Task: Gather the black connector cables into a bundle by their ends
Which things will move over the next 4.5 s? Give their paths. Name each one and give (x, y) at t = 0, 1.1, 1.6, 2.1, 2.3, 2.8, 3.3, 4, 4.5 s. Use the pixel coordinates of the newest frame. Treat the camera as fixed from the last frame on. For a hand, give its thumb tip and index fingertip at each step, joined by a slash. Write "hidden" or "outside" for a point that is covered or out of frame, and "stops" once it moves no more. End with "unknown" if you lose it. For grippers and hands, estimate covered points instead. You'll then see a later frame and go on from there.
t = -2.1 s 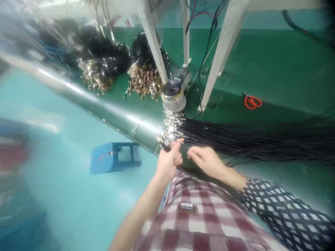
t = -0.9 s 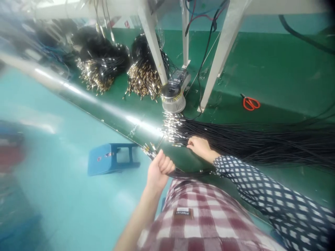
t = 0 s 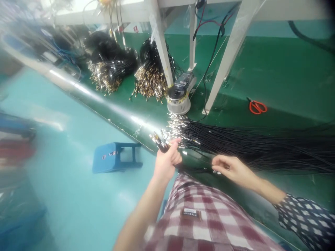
bundle of black connector cables: (166, 151) (169, 153) (172, 168) (169, 158) (170, 159) (170, 157) (170, 154) (171, 162) (169, 165)
black cable with metal plug: (205, 158) (199, 161) hidden hidden hidden hidden hidden hidden hidden
black cable with metal plug: hidden hidden (196, 150) (205, 160) (206, 159) (205, 165) hidden hidden hidden
left hand: (177, 142)/(180, 141) (175, 142)/(185, 149) (174, 153)/(177, 160) (178, 147)/(177, 151) (179, 149)/(180, 148) (181, 146)/(183, 151) (181, 145)/(184, 142) (170, 146)/(172, 165) (169, 148)/(167, 165)
right hand: (215, 167)/(216, 170) (206, 168)/(203, 172) (194, 154)/(196, 154) (210, 167)/(214, 169) (213, 166)/(217, 169) (202, 164)/(204, 168) (195, 155)/(196, 162) (207, 159)/(216, 173) (199, 147)/(201, 149)

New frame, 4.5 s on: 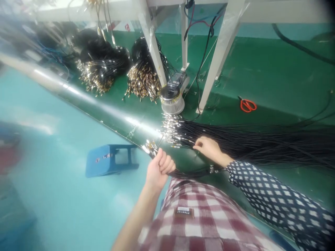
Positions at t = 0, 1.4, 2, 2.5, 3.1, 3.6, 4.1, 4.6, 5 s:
bundle of black connector cables: (163, 166) (176, 148) (180, 149) (182, 145) (181, 140) (185, 141) (179, 142) (173, 149) (167, 159)
black cable with metal plug: (195, 144) (202, 159) (205, 154) (208, 152) (211, 151) (207, 152) (203, 151) (201, 138) (187, 141)
small yellow tape piece: hidden hidden (197, 141) (201, 140) (206, 135) (202, 137) (193, 137) (187, 143) (180, 151)
left hand: (162, 148)/(161, 166) (190, 144)/(189, 146) (195, 146)/(192, 138) (195, 141)/(192, 144) (194, 135)/(191, 129) (199, 138)/(196, 140) (190, 138)/(188, 139) (187, 144)/(184, 146) (180, 153)/(179, 155)
right hand: (193, 146)/(195, 147) (210, 162)/(207, 163) (207, 150)/(208, 159) (210, 145)/(212, 154) (214, 142)/(217, 151) (212, 142)/(213, 153) (206, 146)/(207, 153) (199, 136)/(199, 133) (180, 151)/(180, 152)

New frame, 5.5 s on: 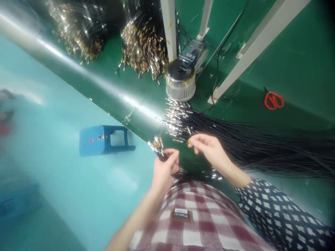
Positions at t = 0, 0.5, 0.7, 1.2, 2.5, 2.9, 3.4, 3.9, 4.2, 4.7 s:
bundle of black connector cables: (164, 160) (164, 156) (163, 158) (177, 156) (245, 156) (248, 157) (250, 158) (254, 162) (253, 162) (250, 158)
black cable with metal plug: hidden hidden (179, 138) (210, 155) (273, 165) (277, 167) (283, 171) (285, 174) (283, 174) (278, 173)
small yellow tape piece: (189, 143) (183, 144) (190, 144) (213, 146) (275, 153) (276, 153) (288, 158) (285, 157) (284, 156) (282, 155)
left hand: (178, 152)/(178, 155) (177, 147)/(176, 148) (174, 149)/(173, 151) (198, 152)/(195, 147) (273, 158)/(263, 149) (278, 160)/(268, 148) (277, 161)/(271, 151) (285, 164)/(279, 151) (282, 164)/(276, 153) (275, 155)/(271, 157)
right hand: (189, 141)/(190, 146) (183, 141)/(184, 144) (178, 139)/(179, 136) (205, 150)/(213, 145) (288, 162)/(272, 157) (288, 161)/(273, 155) (299, 160)/(287, 164) (294, 157)/(288, 166) (290, 157)/(288, 166) (286, 159)/(282, 164)

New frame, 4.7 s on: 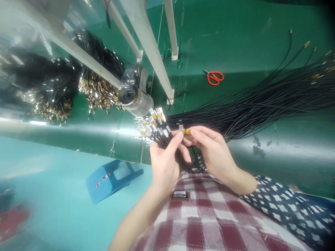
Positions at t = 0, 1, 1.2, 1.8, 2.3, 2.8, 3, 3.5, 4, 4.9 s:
bundle of black connector cables: (167, 144) (170, 146) (168, 147) (169, 148) (169, 150) (167, 147) (167, 147) (162, 147) (166, 151) (161, 151)
black cable with metal plug: (189, 145) (191, 146) (191, 147) (192, 150) (192, 149) (190, 147) (190, 148) (185, 149) (186, 152) (180, 143)
small yellow tape piece: (187, 131) (181, 135) (180, 136) (183, 137) (183, 137) (179, 134) (176, 134) (171, 135) (171, 136) (169, 137)
left hand: (182, 134)/(184, 135) (188, 140)/(181, 140) (186, 140)/(181, 141) (186, 141)/(185, 141) (187, 143)/(186, 144) (181, 139)/(185, 141) (182, 139)/(185, 146) (174, 139)/(176, 140) (183, 145)/(178, 145) (175, 142)/(175, 137)
right hand: (190, 132)/(190, 137) (186, 133)/(187, 138) (186, 135)/(186, 139) (184, 135)/(188, 140) (184, 140)/(186, 140) (183, 126)/(182, 133) (177, 135)/(183, 141) (183, 143)/(183, 144) (185, 148)/(186, 153) (187, 139)/(189, 150)

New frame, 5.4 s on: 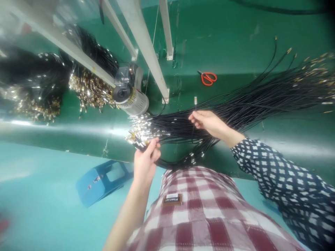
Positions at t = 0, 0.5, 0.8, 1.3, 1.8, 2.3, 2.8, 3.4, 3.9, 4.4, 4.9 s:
bundle of black connector cables: (148, 153) (148, 152) (149, 153) (146, 154) (145, 154) (143, 153) (149, 151) (152, 148) (156, 144) (154, 146) (163, 147)
black cable with metal plug: (166, 144) (167, 150) (168, 151) (167, 152) (166, 151) (159, 153) (167, 151) (165, 145) hidden hidden hidden
left hand: (157, 140)/(159, 139) (155, 141)/(157, 140) (156, 142)/(158, 141) (156, 143)/(159, 141) (158, 146)/(160, 142) (156, 151)/(154, 150) (161, 140)/(164, 139) (163, 140)/(167, 137) (167, 138)/(173, 138) (165, 134)/(169, 136) (173, 128)/(163, 152)
right hand: (191, 113)/(190, 121) (197, 135)/(195, 136) (202, 140)/(197, 139) (201, 142)/(199, 143) (170, 148)/(170, 147) (153, 147)/(151, 143) (165, 146)/(168, 145) (169, 142)/(172, 150) (169, 146)/(177, 141) (168, 144)/(168, 148) (201, 136)/(199, 139)

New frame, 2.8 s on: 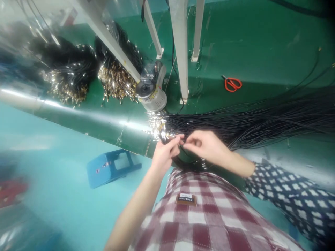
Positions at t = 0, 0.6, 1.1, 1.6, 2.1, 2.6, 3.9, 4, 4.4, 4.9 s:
bundle of black connector cables: (166, 146) (171, 145) (176, 141) (174, 143) (189, 146) (162, 183) (163, 163) (160, 161) (163, 159) (164, 160)
black cable with metal plug: hidden hidden hidden hidden hidden hidden (181, 153) (181, 154) (183, 154) (181, 164)
left hand: (180, 138)/(182, 137) (184, 139)/(187, 136) (188, 137)/(193, 139) (187, 133)/(189, 136) (203, 129)/(187, 150) (176, 183)/(161, 195) (177, 149)/(178, 150) (175, 148)/(177, 148) (177, 148)/(180, 148) (171, 147)/(181, 153)
right hand: (182, 145)/(185, 144) (191, 141)/(191, 150) (188, 146)/(196, 142) (186, 143)/(184, 148) (222, 141)/(218, 143) unknown

